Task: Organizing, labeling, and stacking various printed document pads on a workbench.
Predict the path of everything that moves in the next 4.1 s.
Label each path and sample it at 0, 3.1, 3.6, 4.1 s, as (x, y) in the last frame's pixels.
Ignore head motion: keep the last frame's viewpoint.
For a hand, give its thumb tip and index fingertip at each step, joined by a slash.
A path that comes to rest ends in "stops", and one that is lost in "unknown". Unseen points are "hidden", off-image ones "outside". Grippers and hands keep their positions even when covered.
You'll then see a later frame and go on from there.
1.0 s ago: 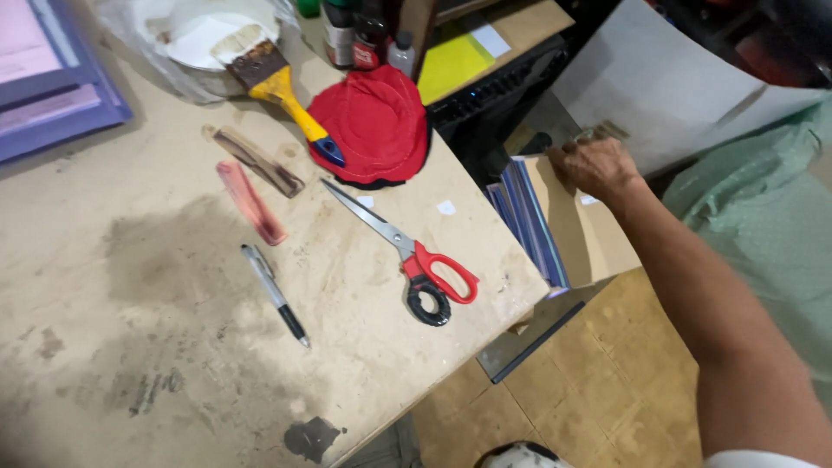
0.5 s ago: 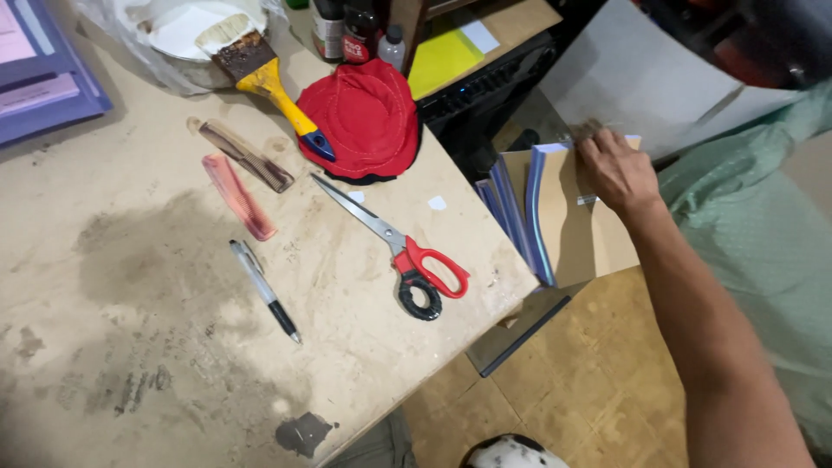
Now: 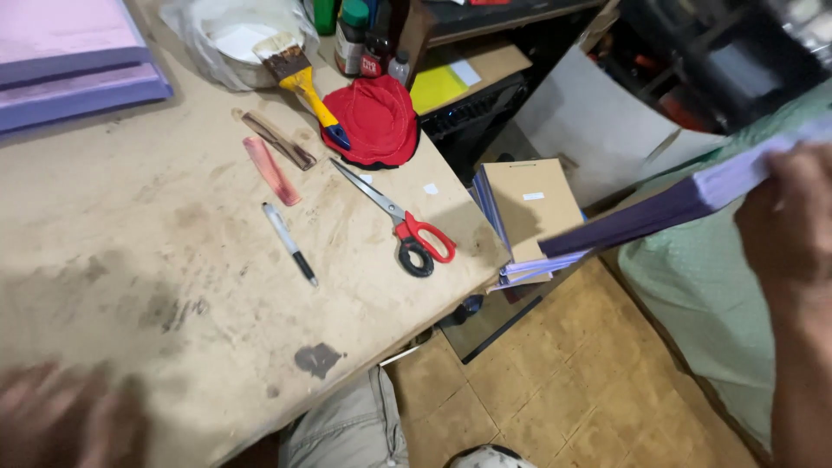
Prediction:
pad of pink and purple forms: (682, 202) outside stops
gray and black pen: (290, 243) hidden (391, 250) (207, 286)

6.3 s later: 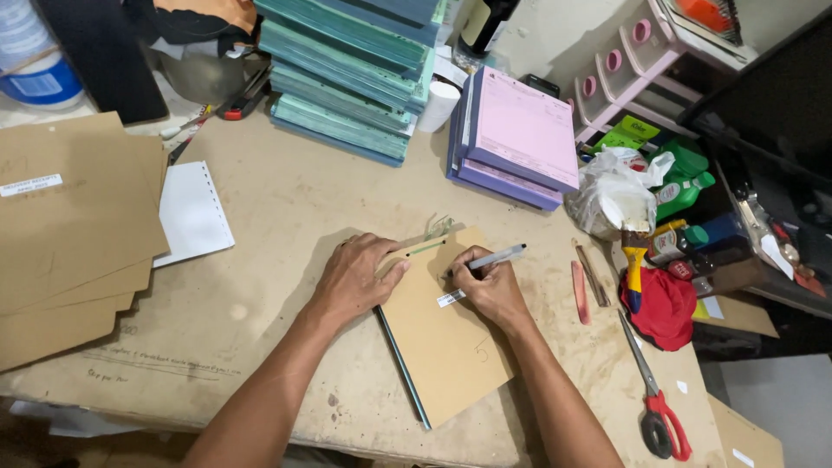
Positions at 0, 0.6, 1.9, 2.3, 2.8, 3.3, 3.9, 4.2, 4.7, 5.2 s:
pad of pink and purple forms: (446, 325) (465, 334) (451, 345) (448, 340) (470, 346) (511, 332) (537, 353) (537, 354) (534, 346) (532, 341)
brown cover sheet with white label and pen marks: (451, 321) (468, 331) (458, 337) (454, 334) (476, 341) (529, 333) hidden hidden hidden hidden
gray and black pen: (489, 260) (574, 336) (576, 347) stops
red and black scissors: (651, 389) (651, 389) (503, 325) (480, 298) (658, 378) (635, 397) stops
green binding string: (428, 243) (435, 255) (432, 250) (426, 249) (446, 252) (486, 254) (500, 255) (482, 230) hidden hidden
left hand: (406, 263)/(400, 249) (424, 314)/(391, 268) (411, 281)/(401, 258) (410, 281)/(401, 259) (421, 299)/(427, 268) (467, 283)/(465, 242) (473, 253)/(487, 259) (464, 240)/(470, 223) (333, 408)/(291, 427) (272, 434)/(247, 420)
right hand: (452, 268)/(448, 267) (561, 351)/(563, 366) (513, 375)/(526, 350) (484, 351)/(500, 323) (645, 414)/(652, 403) (465, 359)/(501, 305) (546, 358)/(549, 319) (548, 362)/(553, 318) (542, 357)/(540, 333) (538, 358)/(543, 325)

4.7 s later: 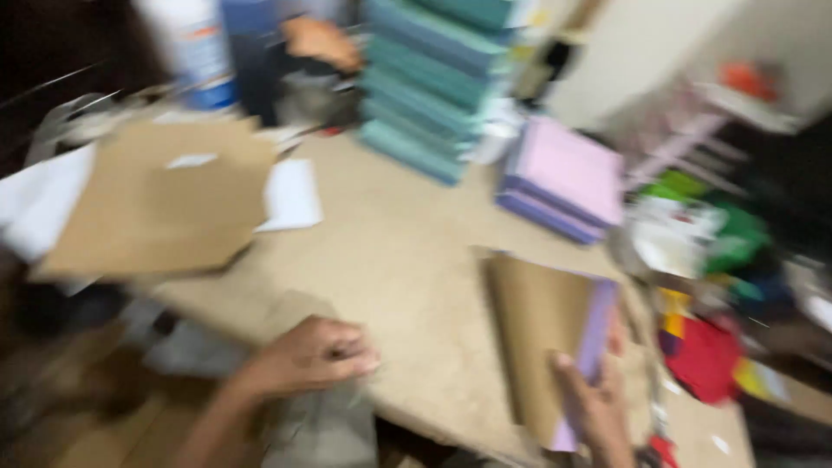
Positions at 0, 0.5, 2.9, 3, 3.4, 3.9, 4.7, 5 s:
pad of pink and purple forms: (553, 344) (544, 340) hidden hidden (435, 337) (427, 367) (451, 334) (456, 337)
brown cover sheet with white label and pen marks: hidden hidden hidden hidden (479, 332) (444, 371) (440, 336) (440, 339)
gray and black pen: (596, 363) (596, 363) (596, 363) (596, 363) (596, 363) (596, 363) (596, 363) (571, 352)
brown backing sheet with red spot: (541, 341) (541, 335) outside outside hidden hidden hidden hidden
left hand: (371, 355)/(337, 362) (314, 385)/(292, 377) outside outside (232, 428)/(238, 420) (408, 456)/(420, 431) (398, 327)/(378, 297) (396, 323)/(366, 268)

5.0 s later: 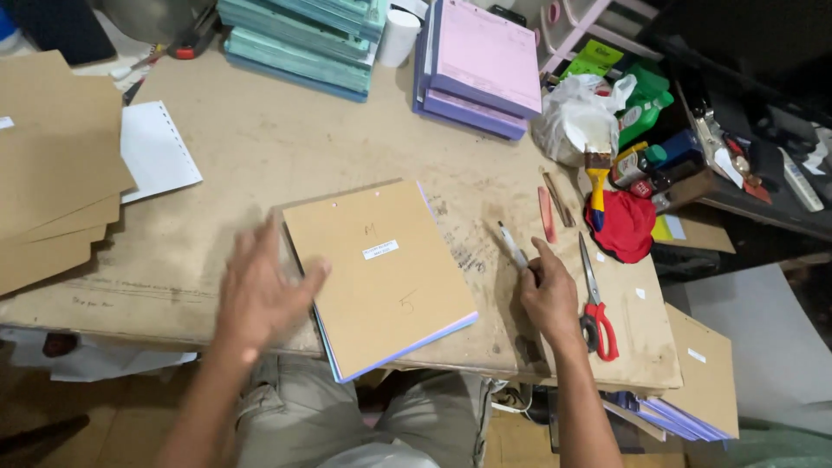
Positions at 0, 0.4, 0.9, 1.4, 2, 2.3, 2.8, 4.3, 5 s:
pad of pink and purple forms: (380, 277) (380, 277) (380, 277) (380, 277) (389, 248) (379, 191) (353, 214) stops
brown cover sheet with white label and pen marks: (382, 273) (382, 273) (382, 273) (465, 241) (549, 294) (521, 265) (487, 242) (476, 223) (476, 223)
gray and black pen: (515, 251) (510, 289) (466, 278) (555, 266) (628, 314) (593, 284) (553, 260) (546, 250) (541, 238)
left hand: (330, 272)/(280, 219) (331, 242)/(317, 205) (333, 240)/(319, 200) (370, 240)/(331, 179) (314, 348)/(386, 303) (307, 268)/(369, 240) (324, 315)/(354, 264) (458, 305)/(454, 284) (460, 299)/(461, 277)
right hand: (528, 273)/(536, 240) (504, 299)/(496, 291) (437, 292)/(463, 261) (532, 268)/(527, 283) (605, 312)/(603, 313) (576, 283)/(573, 283) (545, 256)/(544, 260) (517, 235)/(513, 231) (506, 226)/(502, 227)

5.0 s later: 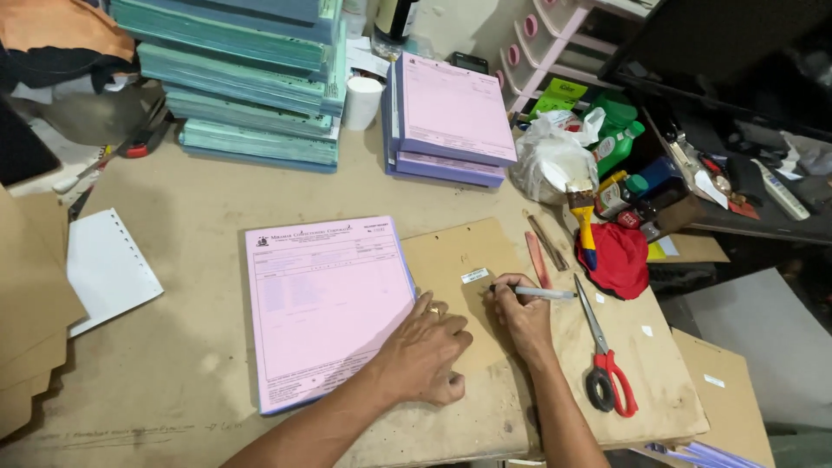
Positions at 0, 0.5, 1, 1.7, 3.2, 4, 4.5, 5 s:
gray and black pen: (536, 291) (522, 274) (513, 270) (521, 275) stops
right hand: (498, 284)/(493, 286) (484, 279)/(481, 281) (478, 276)/(476, 280) (485, 273)/(483, 273) (484, 280)/(481, 282) stops

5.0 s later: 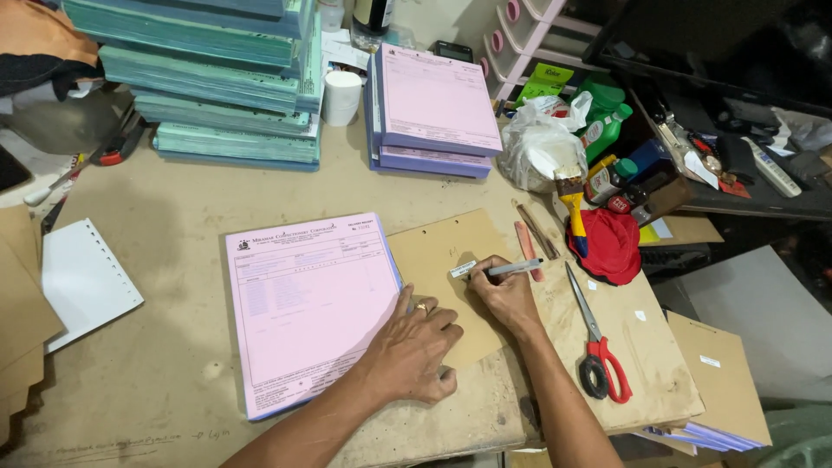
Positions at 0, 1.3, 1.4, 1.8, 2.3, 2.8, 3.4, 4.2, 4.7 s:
gray and black pen: (508, 269) (519, 265) (516, 265) (513, 264) (522, 261) (518, 261) (519, 258) (526, 264) (519, 290)
left hand: (449, 374)/(447, 346) (451, 378)/(450, 342) (451, 375)/(451, 341) (451, 374)/(448, 344) (450, 375)/(446, 347) (448, 375)/(444, 348) (449, 374)/(446, 346) (452, 376)/(446, 348) (457, 359)/(463, 307)
right hand: (475, 274)/(471, 277) (482, 270)/(482, 258) (480, 270)/(494, 247) (478, 271)/(475, 275) (486, 266)/(520, 221) (483, 267)/(491, 255) (486, 265)/(523, 220) (490, 268)/(487, 270) (492, 269)/(486, 262)

